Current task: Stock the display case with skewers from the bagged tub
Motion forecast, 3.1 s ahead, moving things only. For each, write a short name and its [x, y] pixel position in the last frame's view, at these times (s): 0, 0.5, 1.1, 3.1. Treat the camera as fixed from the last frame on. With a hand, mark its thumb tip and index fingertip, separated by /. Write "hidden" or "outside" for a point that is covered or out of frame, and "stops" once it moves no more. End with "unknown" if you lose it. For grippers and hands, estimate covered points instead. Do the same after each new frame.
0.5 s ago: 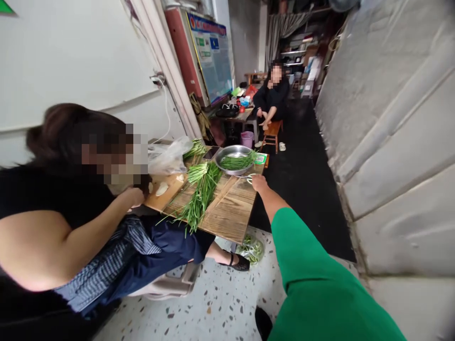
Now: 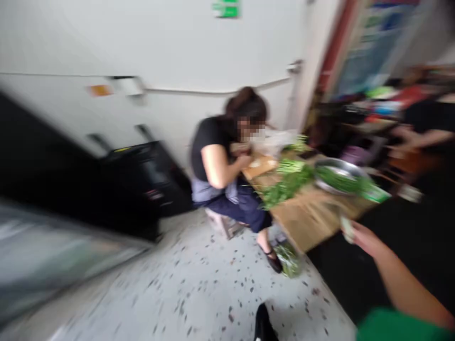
scissors with pale handles: [277, 275] outside hidden hidden

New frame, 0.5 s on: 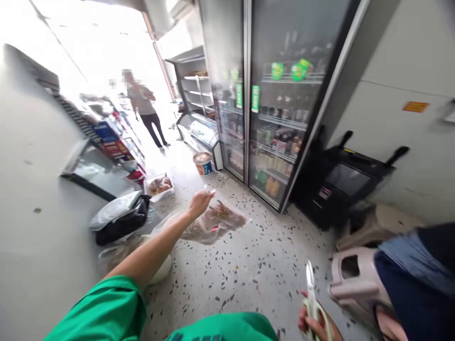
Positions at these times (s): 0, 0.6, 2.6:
clear plastic bag of meat skewers: [210, 222] [168, 186] [129, 143]
scissors with pale handles: [313, 301] [193, 170] [132, 141]
left hand: [214, 192]/[212, 200] [163, 167]/[161, 172] [126, 140]/[127, 143]
right hand: [287, 286]/[281, 265] [193, 175]/[193, 169] [135, 139]/[135, 141]

